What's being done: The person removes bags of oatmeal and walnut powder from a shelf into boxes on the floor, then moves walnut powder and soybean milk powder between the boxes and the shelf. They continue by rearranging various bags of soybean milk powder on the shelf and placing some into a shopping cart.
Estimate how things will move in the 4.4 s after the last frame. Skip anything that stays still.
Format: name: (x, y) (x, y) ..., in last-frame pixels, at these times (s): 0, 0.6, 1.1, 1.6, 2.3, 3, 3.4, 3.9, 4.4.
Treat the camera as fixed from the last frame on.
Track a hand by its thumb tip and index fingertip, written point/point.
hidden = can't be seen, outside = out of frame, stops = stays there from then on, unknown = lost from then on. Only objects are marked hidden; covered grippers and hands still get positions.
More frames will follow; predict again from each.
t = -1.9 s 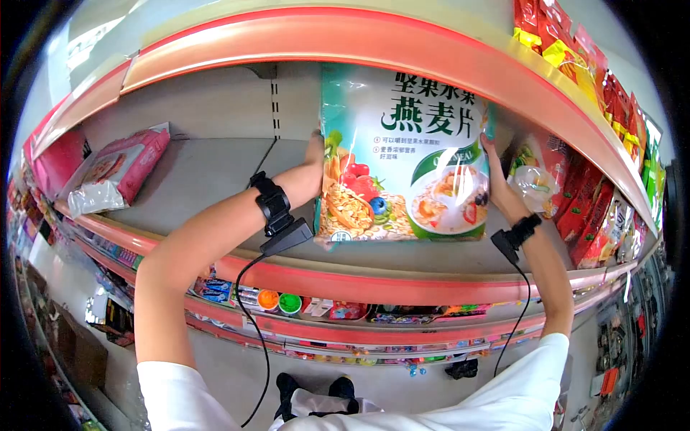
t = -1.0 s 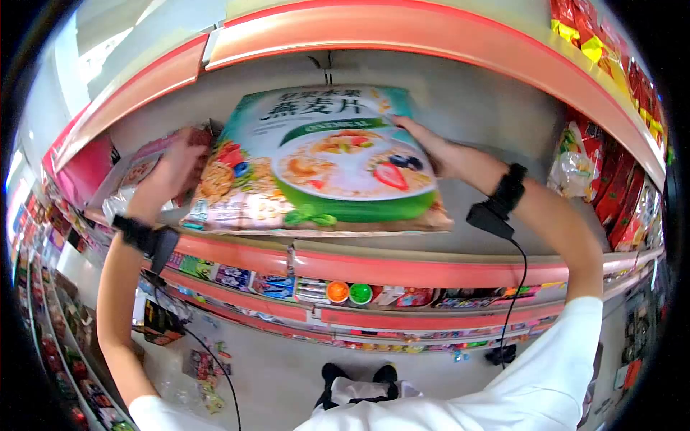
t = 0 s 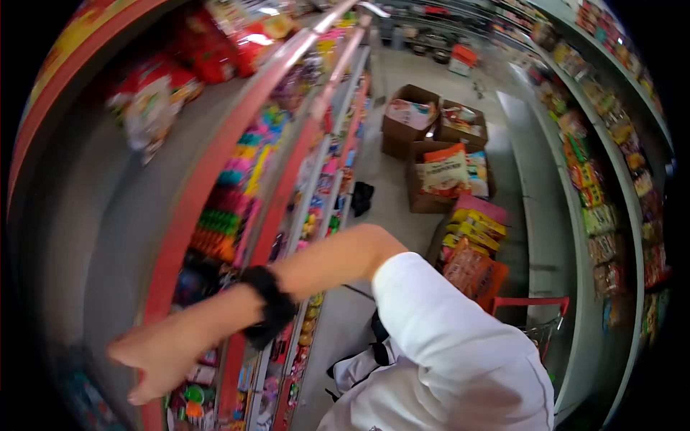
orange and cream walnut powder bag: (444, 170) (444, 170) (444, 170) (445, 169) (434, 140) (400, 173) (410, 174) (401, 175) (392, 188)

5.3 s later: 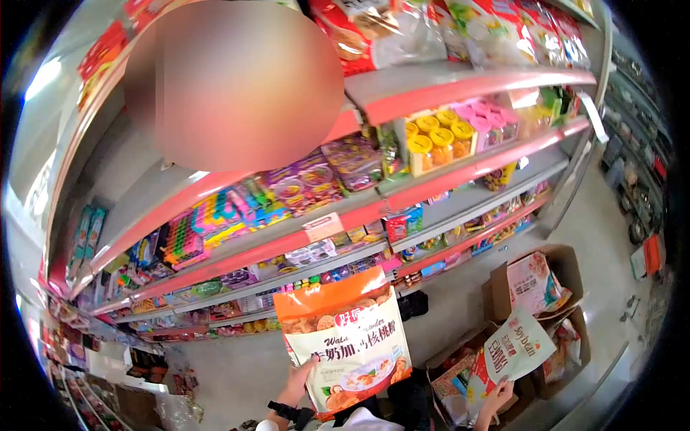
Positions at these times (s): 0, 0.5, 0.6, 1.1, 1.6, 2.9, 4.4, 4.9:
orange and cream walnut powder bag: (345, 343) (201, 322) (167, 322) (73, 289) (84, 272) (68, 234) stops
white and red soybean powder bag: (509, 356) (442, 358) (405, 347) (270, 317) (213, 296) (79, 210) (105, 165) (99, 170)
left hand: (314, 360)/(314, 354) (172, 362)/(174, 352) (141, 361)/(150, 350) (58, 337)/(64, 317) (79, 314)/(69, 306) (64, 230)/(81, 227) (87, 167)/(96, 174) (53, 258)/(50, 259)
right hand: (506, 377)/(504, 377) (472, 391)/(471, 389) (443, 390)/(444, 384) (300, 359)/(312, 354) (214, 326)/(231, 325) (80, 172)/(78, 158) (129, 179)/(109, 165) (82, 211)/(90, 194)

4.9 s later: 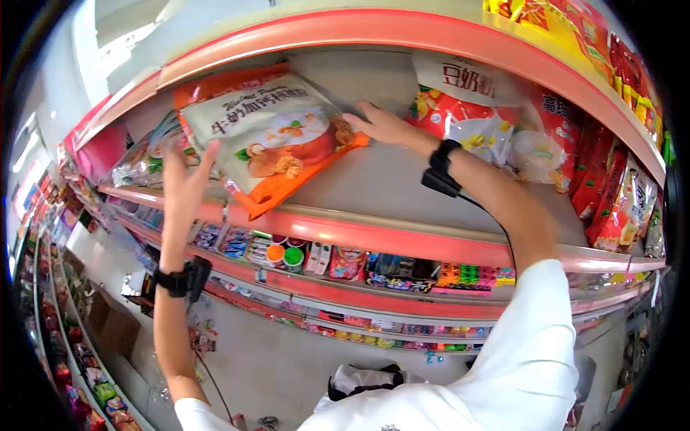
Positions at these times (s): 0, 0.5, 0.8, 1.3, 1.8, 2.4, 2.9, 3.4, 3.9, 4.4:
orange and cream walnut powder bag: (270, 135) (280, 139) (333, 136) (327, 111) (338, 122) (346, 116) (341, 109) (360, 99) (542, 241) hidden
left hand: (213, 146)/(189, 140) (245, 153)/(236, 150) (289, 150)/(280, 132) (289, 112)/(282, 81) (267, 78)/(276, 76) (267, 77)/(279, 73) (279, 86)/(287, 93) (344, 133)/(346, 130) (502, 328)/(506, 316) (498, 383)/(493, 379)
right hand: (349, 120)/(360, 106) (345, 117)/(348, 119) (400, 125)/(407, 131) (366, 114)/(384, 101) (379, 78)/(386, 80) (380, 79)/(392, 73) (381, 74)/(393, 72) (438, 268)/(443, 240) (519, 394)/(527, 388) (511, 426)/(508, 429)

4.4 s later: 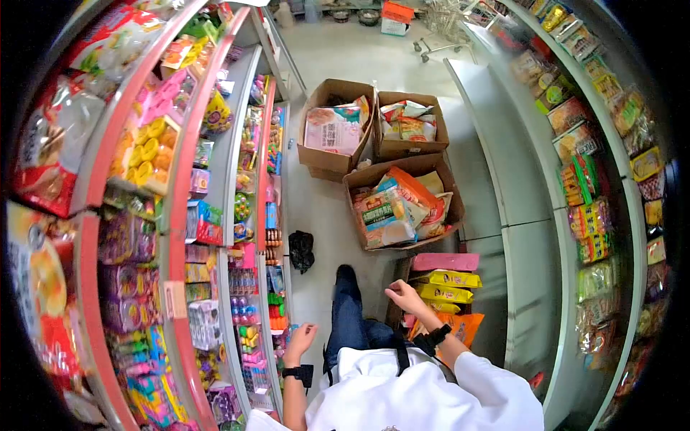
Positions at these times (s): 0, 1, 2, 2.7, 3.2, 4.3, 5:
blue and orange cereal bag: (384, 215) (384, 215) (368, 212) (371, 206) (370, 205) (393, 166) hidden
orange and cream walnut powder bag: (412, 192) (412, 192) (392, 201) (392, 197) (387, 195) (409, 158) hidden
cream soybean powder bag with red oval: (434, 214) (436, 202) (431, 191) (427, 198) (425, 195) (447, 164) (279, 214)
left hand: (317, 328)/(312, 327) (329, 297)/(330, 303) (404, 203)/(399, 206) (402, 202)/(400, 204) (399, 204)/(397, 207) (399, 196)/(392, 187) (323, 268)/(303, 234)
right hand: (387, 290)/(391, 287) (433, 200)/(441, 196) (422, 203)/(422, 203) (427, 193)/(426, 190) (426, 205)/(427, 206) (468, 176)/(470, 181) (248, 184)/(179, 177)

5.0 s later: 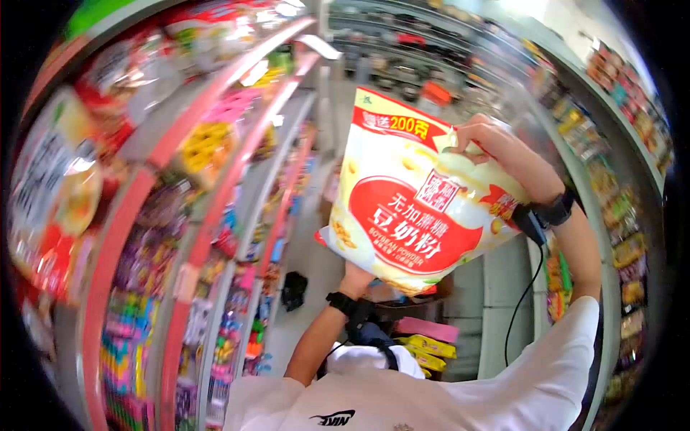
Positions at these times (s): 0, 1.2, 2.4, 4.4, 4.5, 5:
left hand: (389, 262)/(376, 238) (422, 429)/(410, 396) unknown

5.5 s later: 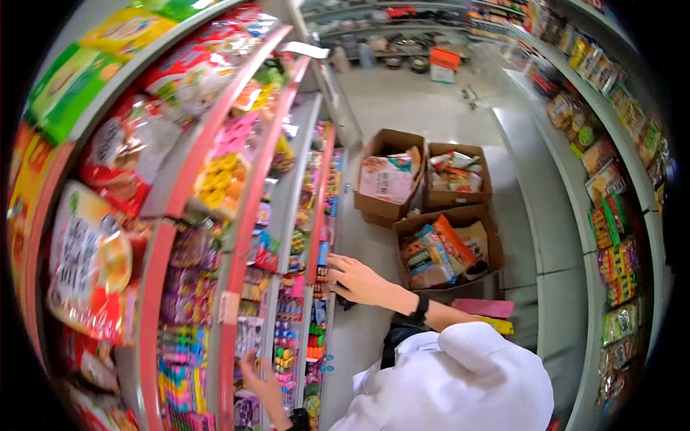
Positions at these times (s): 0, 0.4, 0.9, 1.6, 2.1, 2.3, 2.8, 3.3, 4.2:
white and red soybean powder bag: (454, 162) (454, 162) (454, 162) (454, 162) (454, 162) (452, 157) (437, 134) (329, 147) (263, 267)
left hand: (264, 361)/(252, 353) (349, 246)/(343, 238) (347, 161)/(346, 159) (352, 162)/(352, 164) (360, 165)/(360, 168) (360, 161)/(361, 165) (365, 145)/(367, 147) (299, 174)/(310, 176) (248, 333)/(246, 329)
right hand: (335, 286)/(333, 276) (428, 235)/(431, 229) (393, 166)/(397, 163) (448, 153)/(449, 164) (462, 160)/(462, 165) (458, 156)/(460, 160) (448, 131)/(449, 133) (359, 130)/(356, 132) (238, 229)/(235, 231)

